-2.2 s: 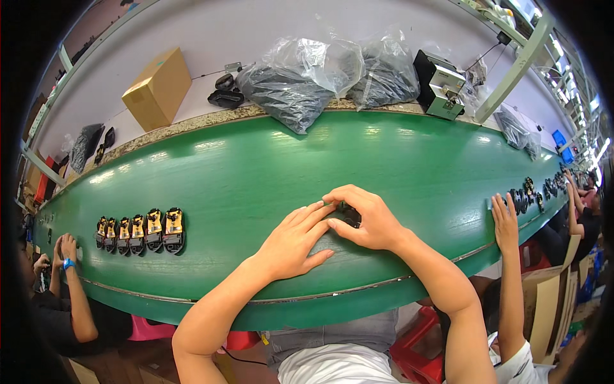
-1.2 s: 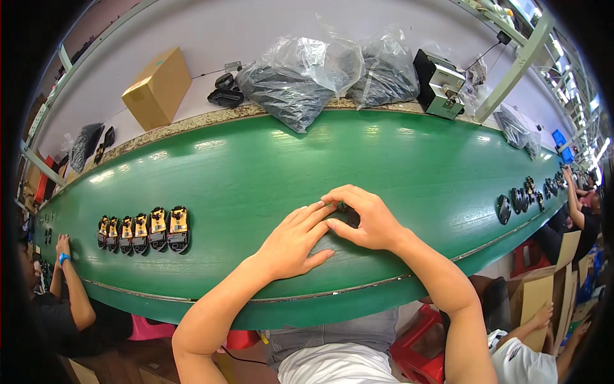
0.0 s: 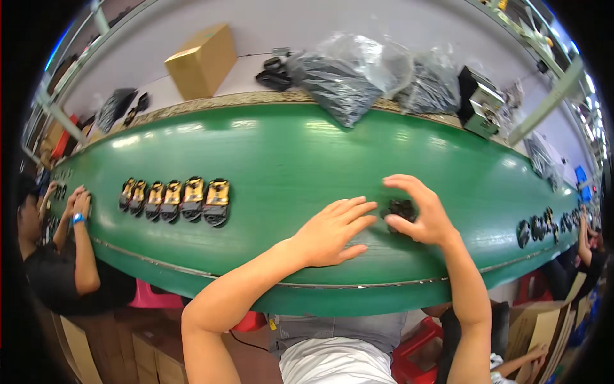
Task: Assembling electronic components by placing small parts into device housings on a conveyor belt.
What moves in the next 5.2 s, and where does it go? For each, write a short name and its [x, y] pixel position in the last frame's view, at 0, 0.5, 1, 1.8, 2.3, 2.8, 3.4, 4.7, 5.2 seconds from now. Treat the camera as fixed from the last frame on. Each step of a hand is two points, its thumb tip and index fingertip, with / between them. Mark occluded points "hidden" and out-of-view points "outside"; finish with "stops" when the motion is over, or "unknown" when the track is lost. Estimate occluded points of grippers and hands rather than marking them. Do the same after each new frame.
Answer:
pile of black scroll wheels: [400, 213] [402, 217] [380, 202] [386, 209] [384, 208] [383, 206] [381, 208] [377, 213] [377, 213]
left hand: [362, 249]/[373, 218] [370, 248]/[378, 217] [360, 236]/[367, 199] [355, 239]/[367, 212] [358, 241]/[368, 215] unknown
right hand: [390, 224]/[389, 188] [393, 233]/[392, 191] [370, 206]/[364, 187] [375, 211]/[371, 199] [374, 210]/[371, 196] [373, 208]/[370, 195] [371, 211]/[367, 198] [362, 213]/[360, 200] [362, 212]/[358, 200]

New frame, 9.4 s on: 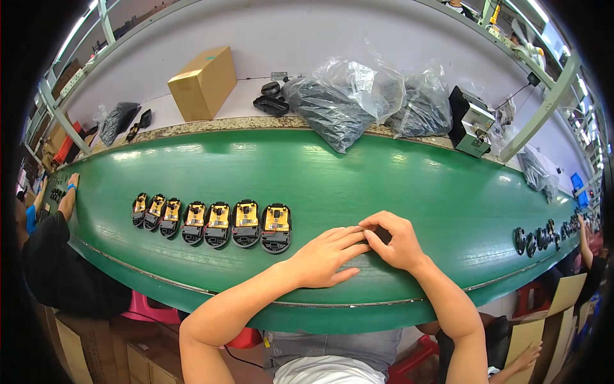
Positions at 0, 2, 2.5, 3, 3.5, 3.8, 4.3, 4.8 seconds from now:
open mouse base with yellow circuit board: [276, 228] [276, 228] [276, 228] [276, 228] [276, 228] [276, 228] [276, 228] [236, 231]
left hand: [355, 272]/[369, 245] [351, 277]/[366, 249] [352, 275]/[366, 249] [353, 275]/[369, 248] [356, 275]/[369, 248] [359, 277]/[369, 252] [357, 278]/[367, 253] [338, 250]/[334, 232]
right hand: [368, 234]/[365, 226] [365, 235]/[362, 229] [365, 235]/[363, 228] [367, 235]/[364, 229] [369, 231]/[367, 227] [371, 230]/[369, 227] [374, 227]/[372, 223] [376, 250]/[378, 205]

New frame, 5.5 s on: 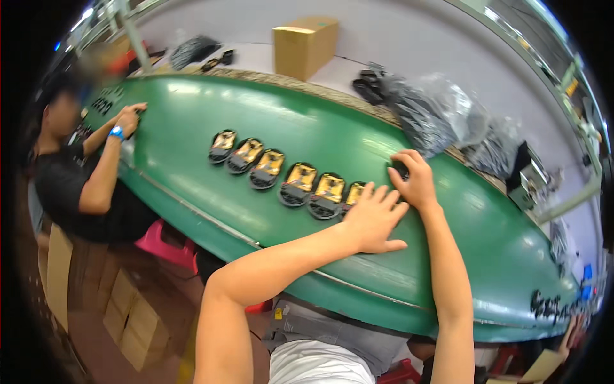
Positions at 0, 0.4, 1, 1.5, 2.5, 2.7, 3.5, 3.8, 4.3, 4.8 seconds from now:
pile of black scroll wheels: [400, 169] [408, 173] [407, 176] [411, 181] [429, 177] stops
open mouse base with yellow circuit board: [386, 216] [389, 223] [396, 227] [402, 235] [411, 244] [416, 250] [412, 251] [414, 251] [409, 254] [408, 255]
black scroll wheel: hidden hidden hidden hidden [424, 226] [414, 234] stops
left hand: [401, 245]/[403, 203] [386, 248]/[387, 197] [396, 251]/[393, 200] [402, 260]/[411, 224] [399, 247]/[400, 225] [397, 247]/[402, 230] [399, 237]/[404, 227] stops
right hand: [392, 171]/[396, 159] [396, 177]/[400, 162] [392, 179]/[396, 164] [398, 182]/[403, 173] [420, 232]/[426, 216] [418, 243]/[422, 231] [415, 242]/[418, 228] [420, 238]/[422, 227] [413, 244]/[417, 233] [413, 240]/[419, 233]

